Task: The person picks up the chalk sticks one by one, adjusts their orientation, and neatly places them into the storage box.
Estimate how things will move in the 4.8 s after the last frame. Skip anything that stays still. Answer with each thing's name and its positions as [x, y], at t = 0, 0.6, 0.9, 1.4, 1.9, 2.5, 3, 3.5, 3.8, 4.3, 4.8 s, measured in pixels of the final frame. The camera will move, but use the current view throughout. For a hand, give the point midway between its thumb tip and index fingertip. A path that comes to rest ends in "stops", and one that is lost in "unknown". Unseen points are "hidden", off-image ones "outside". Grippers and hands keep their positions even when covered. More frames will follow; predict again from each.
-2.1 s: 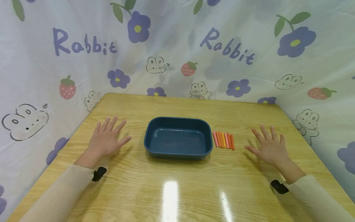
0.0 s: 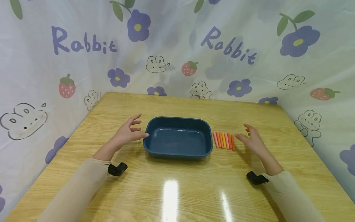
orange chalk stick: [233, 142] [233, 142] [233, 142] [233, 143] [234, 143] [230, 135] [225, 129] [217, 124] [212, 122] [202, 120] [191, 120]
left hand: [137, 124] [143, 129] stops
right hand: [236, 129] [233, 133] [229, 137] [227, 140] [227, 138] [226, 131] [221, 126] [213, 121] [209, 119] [199, 117] [187, 116]

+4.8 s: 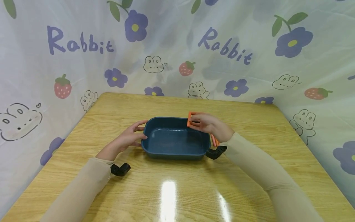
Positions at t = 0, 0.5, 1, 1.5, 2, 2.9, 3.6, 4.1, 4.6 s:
orange chalk stick: [189, 120] [177, 120] [166, 123] [161, 128] [159, 133] [158, 138] stops
right hand: [185, 116] [171, 118] [160, 121] [155, 128] [152, 133] [152, 129] [157, 122] [168, 123] [184, 129]

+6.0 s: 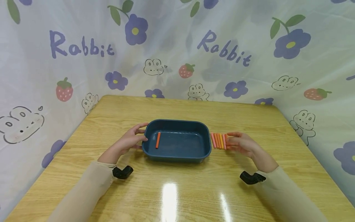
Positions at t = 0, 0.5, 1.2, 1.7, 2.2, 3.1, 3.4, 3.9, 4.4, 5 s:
orange chalk stick: [227, 141] [227, 141] [226, 141] [224, 137] [218, 132] [203, 126] [197, 124] [187, 123] [175, 122] [165, 127]
right hand: [223, 137] [224, 137] [220, 139] [220, 134] [215, 129] [199, 122] [193, 120] [182, 119] [169, 121] [159, 127]

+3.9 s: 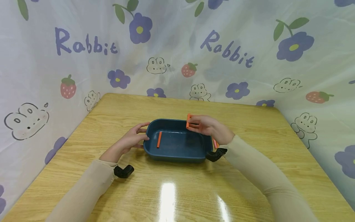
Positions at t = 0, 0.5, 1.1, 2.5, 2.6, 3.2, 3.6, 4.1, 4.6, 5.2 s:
orange chalk stick: [188, 121] [176, 121] [167, 125] [161, 137] stops
right hand: [183, 118] [170, 119] [160, 125] [157, 131] [157, 129] [165, 124] [175, 125] [187, 131] [200, 134] [214, 139]

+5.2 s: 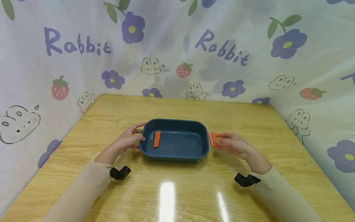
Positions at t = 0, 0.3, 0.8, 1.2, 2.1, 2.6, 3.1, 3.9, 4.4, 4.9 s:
pink chalk stick: hidden hidden [221, 141] [220, 140] [219, 136] [215, 131] [207, 128] [190, 122] [179, 122] [168, 126]
right hand: [211, 139] [216, 139] [218, 137] [215, 138] [215, 133] [211, 128] [203, 124] [185, 118] [173, 120] [162, 126]

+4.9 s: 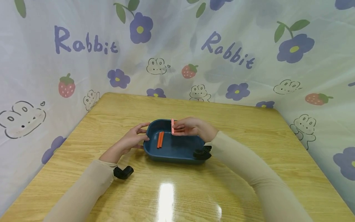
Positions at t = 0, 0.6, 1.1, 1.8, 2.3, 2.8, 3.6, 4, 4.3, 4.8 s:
pink chalk stick: [172, 126] [166, 133] [163, 140] stops
right hand: [167, 126] [160, 135] [159, 138] [162, 130] [170, 127] [183, 131] [206, 140] [216, 140] stops

